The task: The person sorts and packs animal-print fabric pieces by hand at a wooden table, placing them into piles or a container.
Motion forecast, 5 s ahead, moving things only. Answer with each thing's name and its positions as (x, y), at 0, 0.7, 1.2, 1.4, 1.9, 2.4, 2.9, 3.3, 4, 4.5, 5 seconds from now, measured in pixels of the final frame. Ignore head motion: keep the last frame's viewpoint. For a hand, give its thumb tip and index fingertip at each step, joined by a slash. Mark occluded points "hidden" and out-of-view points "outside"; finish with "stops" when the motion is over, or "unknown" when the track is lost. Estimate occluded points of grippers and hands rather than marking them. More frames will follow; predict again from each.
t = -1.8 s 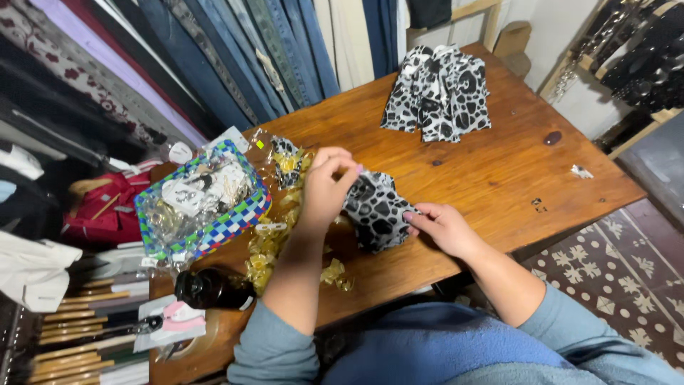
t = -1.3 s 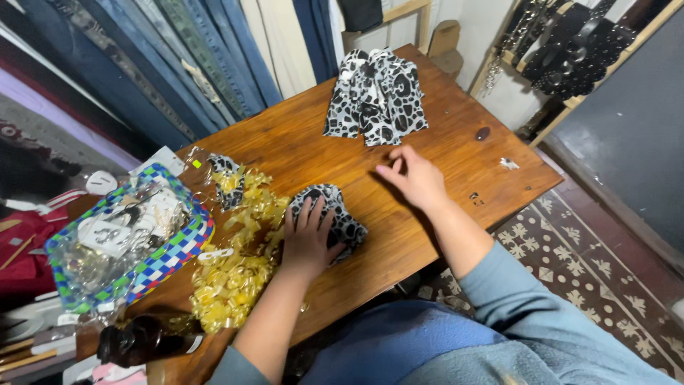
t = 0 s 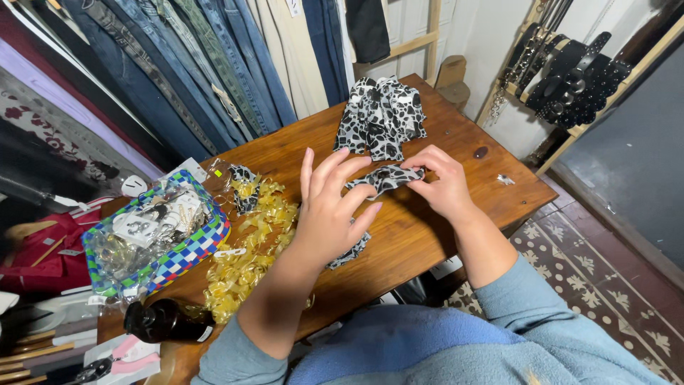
black-and-white spotted bag: (385, 179) (363, 190) (362, 202) (347, 207) (342, 202) (322, 193) (306, 218) (323, 217) (306, 215) stops
black-and-white spotted bag: hidden hidden hidden hidden (381, 144) (381, 144) (381, 144) (381, 144) (381, 136) (370, 183) (381, 215)
packaged leopard-print hair clip: hidden hidden hidden hidden (143, 197) (149, 210) stops
left hand: (379, 201)/(372, 195) (369, 209)/(360, 213) (355, 199)/(356, 199) (348, 213)/(341, 205) (128, 192)/(132, 199) (132, 192)/(135, 192) (302, 223)/(299, 221) (308, 201)/(300, 193) (354, 246)/(342, 225) (344, 235)/(336, 216) (349, 216)/(344, 191)
right hand: (403, 179)/(402, 166) (382, 179)/(383, 170) (377, 199)/(374, 186) (376, 206)/(378, 196) (377, 212)/(380, 208) (360, 210)/(365, 209) (349, 233)/(349, 222) (364, 229)/(364, 228) (384, 172)/(384, 147) (391, 205)/(385, 193) (406, 240)/(399, 230)

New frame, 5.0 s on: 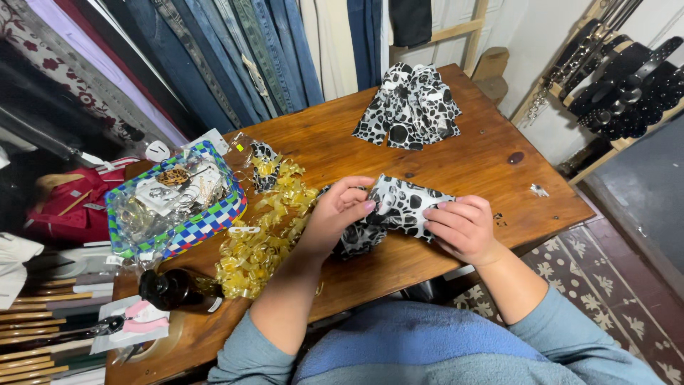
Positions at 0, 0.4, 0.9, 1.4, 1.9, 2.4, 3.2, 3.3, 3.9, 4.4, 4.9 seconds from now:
black-and-white spotted bag: (410, 209) (394, 214) (389, 221) (405, 219) (401, 222) (351, 213) (371, 191) (371, 191) (378, 188) (361, 197) (355, 207)
white earring card in clear wrapper: hidden hidden hidden hidden hidden hidden (121, 195) (127, 205) (137, 202) stops
left hand: (376, 206)/(373, 179) (356, 200)/(361, 189) (359, 226)/(363, 214) (361, 218)/(357, 221) (367, 227)/(367, 229) (324, 221)/(330, 224) (88, 202)/(98, 199) (96, 207)/(101, 211) (93, 193)/(77, 183) (354, 217)/(347, 215) (352, 222)/(338, 230)
right hand: (431, 237)/(425, 225) (421, 236)/(417, 228) (414, 244)/(411, 230) (421, 244)/(425, 231) (425, 251)/(422, 232) (412, 204)/(410, 210) (402, 192)/(400, 192) (402, 192)/(400, 193) (410, 193)/(412, 192) (388, 222)/(391, 214) (382, 233)/(390, 232)

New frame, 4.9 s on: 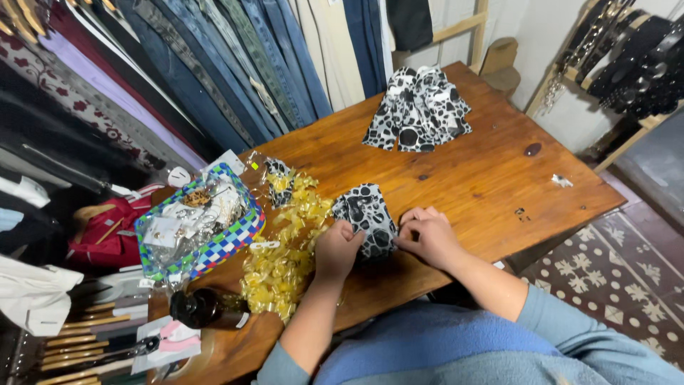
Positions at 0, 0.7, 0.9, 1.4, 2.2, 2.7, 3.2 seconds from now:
black-and-white spotted bag: (366, 217) (354, 208) (362, 208) (369, 214) (368, 194) stops
stack of black-and-white spotted bags: (364, 224) (357, 215) (365, 214) (369, 215) (369, 200) stops
left hand: (364, 233)/(350, 242) (358, 232)/(329, 213) (364, 224)/(322, 208) (365, 239)/(340, 208) (367, 222)/(340, 198) (383, 237)/(378, 219) (383, 240)/(376, 217)
right hand: (395, 242)/(403, 240) (358, 216)/(375, 174) (368, 214)/(383, 171) (374, 226)/(383, 178) (369, 209)/(383, 169) (365, 197)/(358, 194) (350, 212)/(333, 194)

